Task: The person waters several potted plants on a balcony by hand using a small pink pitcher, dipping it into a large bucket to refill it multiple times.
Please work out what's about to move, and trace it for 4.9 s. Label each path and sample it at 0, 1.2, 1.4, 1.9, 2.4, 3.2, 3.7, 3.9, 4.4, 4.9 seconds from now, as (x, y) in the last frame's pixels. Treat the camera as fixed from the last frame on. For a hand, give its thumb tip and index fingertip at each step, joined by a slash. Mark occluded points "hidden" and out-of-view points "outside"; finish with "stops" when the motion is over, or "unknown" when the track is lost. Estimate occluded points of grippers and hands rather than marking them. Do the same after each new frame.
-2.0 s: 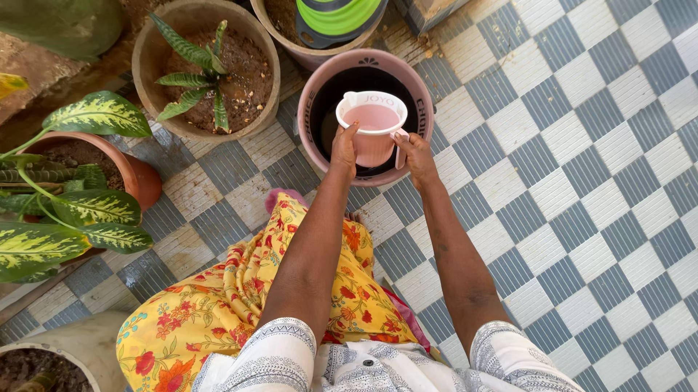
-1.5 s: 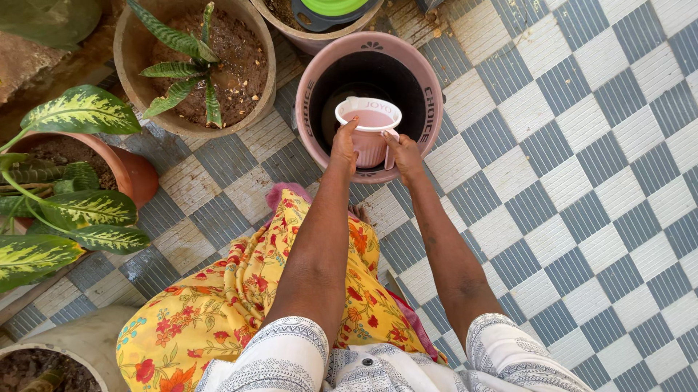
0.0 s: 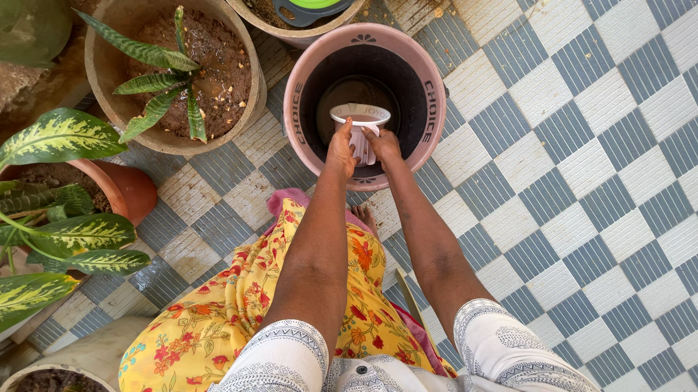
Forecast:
small pink pitcher with white rim: (361, 131) (353, 115) (356, 110) (348, 106) (354, 103) (356, 100) (361, 98) (361, 94) (361, 90) (366, 90)
left hand: (349, 117)/(344, 127) (337, 116)/(336, 121) (336, 114)/(336, 118) (343, 127)/(316, 118) (346, 129)/(319, 112) (346, 127)/(319, 108) (348, 127)/(324, 104) (347, 124)/(322, 100) stops
right hand: (362, 128)/(367, 140) (368, 127)/(371, 134) (371, 127)/(374, 135) (374, 130)/(371, 134) (373, 122)/(377, 140) (377, 123)/(381, 141) (379, 125)/(383, 143) (384, 112)/(394, 117) (392, 100)/(398, 103) (397, 102)/(403, 104)

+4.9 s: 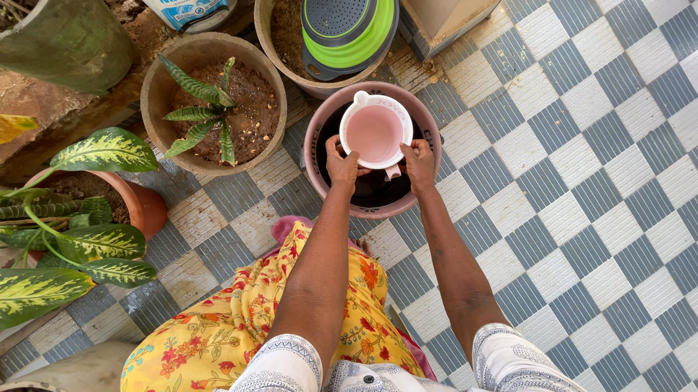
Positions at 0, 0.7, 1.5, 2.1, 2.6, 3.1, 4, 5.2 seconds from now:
small pink pitcher with white rim: (376, 132) (377, 131) (380, 123) (387, 115) (390, 118) (377, 117) (292, 154) outside
left hand: (358, 154)/(343, 136) (355, 152)/(344, 134) (356, 146)/(346, 134) (369, 144)/(334, 110) (394, 167)/(339, 113) (382, 171)/(318, 113) (319, 207)/(217, 153) outside
right hand: (401, 144)/(406, 146) (407, 133)/(410, 136) (399, 142)/(415, 114) (409, 141)/(428, 104) (403, 155)/(433, 100) (392, 181)/(425, 91) (329, 237)/(324, 116) outside

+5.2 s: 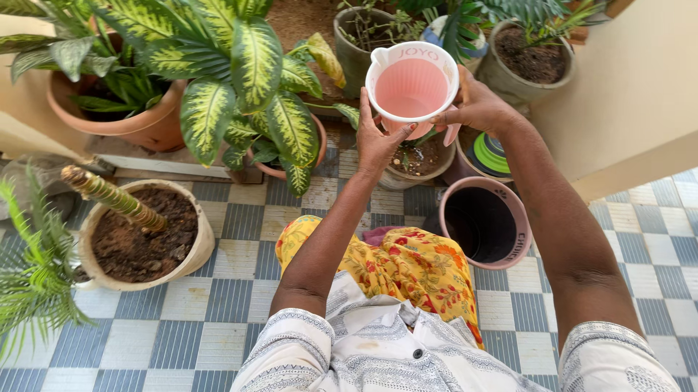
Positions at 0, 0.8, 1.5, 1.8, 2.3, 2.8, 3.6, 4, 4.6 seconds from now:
small pink pitcher with white rim: (412, 88) (348, 76) (324, 33) (317, 22) (309, 22) (288, 14) outside outside outside
left hand: (414, 126)/(362, 88) (356, 105)/(301, 81) (347, 78)/(287, 57) (341, 68)/(284, 51) (330, 65)/(280, 53) (313, 60)/(262, 49) (288, 37)/(239, 35) (280, 27)/(233, 25) (274, 24)/(225, 23)
right hand: (432, 126)/(438, 64) (374, 65)/(372, 43) (346, 13)/outside outside outside outside outside outside outside

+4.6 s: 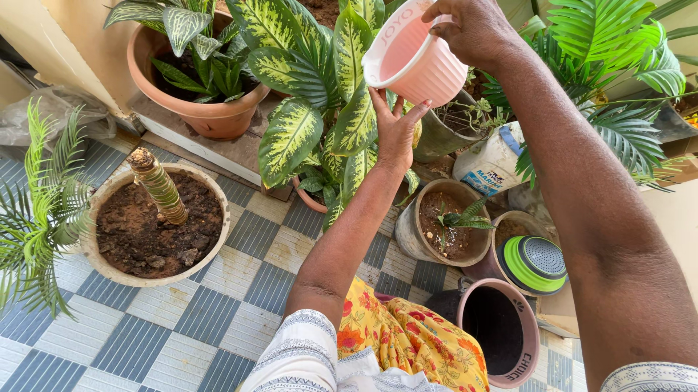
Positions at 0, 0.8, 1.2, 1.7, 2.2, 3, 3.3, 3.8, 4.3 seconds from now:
left hand: (430, 105)/(370, 76) (428, 104)/(368, 80) (428, 104)/(369, 82) (429, 104)/(369, 86) (429, 105)/(369, 85) (439, 113)/(380, 86) (441, 110)/(380, 86) (436, 108)/(377, 83) (429, 106)/(368, 89)
right hand: (431, 31)/(429, 18) (423, 31)/(421, 18) (420, 32)/(419, 20) (420, 31)/(418, 20) (424, 34)/(422, 21) (443, 41)/(442, 27) (442, 36)/(439, 25) (435, 32)/(431, 21) (423, 32)/(422, 22)

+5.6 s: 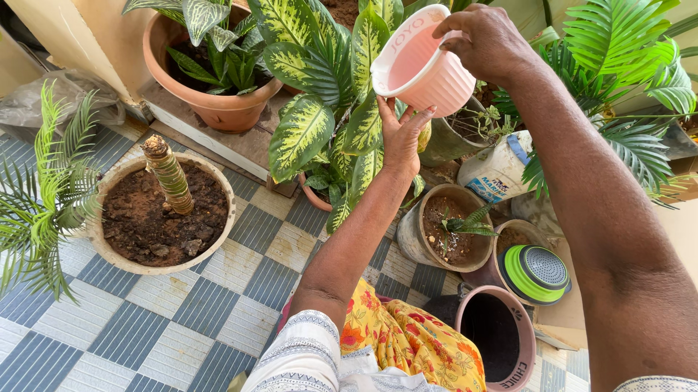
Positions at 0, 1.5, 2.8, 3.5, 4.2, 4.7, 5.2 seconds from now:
small pink pitcher with white rim: (425, 64) (391, 122) (334, 96) (310, 91) (310, 89) (317, 86) (326, 84)
left hand: (435, 111)/(379, 88) (377, 160)/(341, 127) (276, 109)/(311, 103) (258, 99)/(284, 93) (261, 86)/(284, 89) (270, 82)/(289, 87) (280, 79)/(299, 86)
right hand: (440, 46)/(439, 33) (441, 95)/(435, 95) (385, 87)/(387, 78) (320, 142)/(337, 105) (311, 143)/(336, 101) (319, 139)/(339, 103) (329, 136)/(344, 106)

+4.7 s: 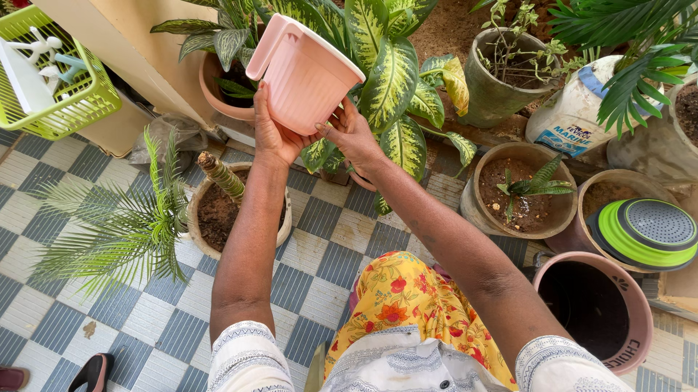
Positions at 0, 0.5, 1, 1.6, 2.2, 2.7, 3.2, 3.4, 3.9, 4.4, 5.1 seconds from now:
small pink pitcher with white rim: (306, 77) (316, 73) (322, 71) (326, 66) (327, 65) (327, 63) (327, 63) (330, 62) stops
left hand: (259, 86)/(290, 85) (268, 81)/(299, 81) (273, 78)/(306, 80) (277, 71)/(311, 77) (280, 69)/(310, 76) (280, 66)/(312, 77) (280, 64)/(313, 75) (281, 64)/(313, 75) (283, 63)/(315, 74) stops
right hand: (316, 125)/(335, 87) (325, 121)/(343, 88) (331, 116)/(345, 86) (335, 114)/(347, 84) (336, 111)/(349, 86) (335, 111)/(348, 87) (336, 112)/(349, 89) stops

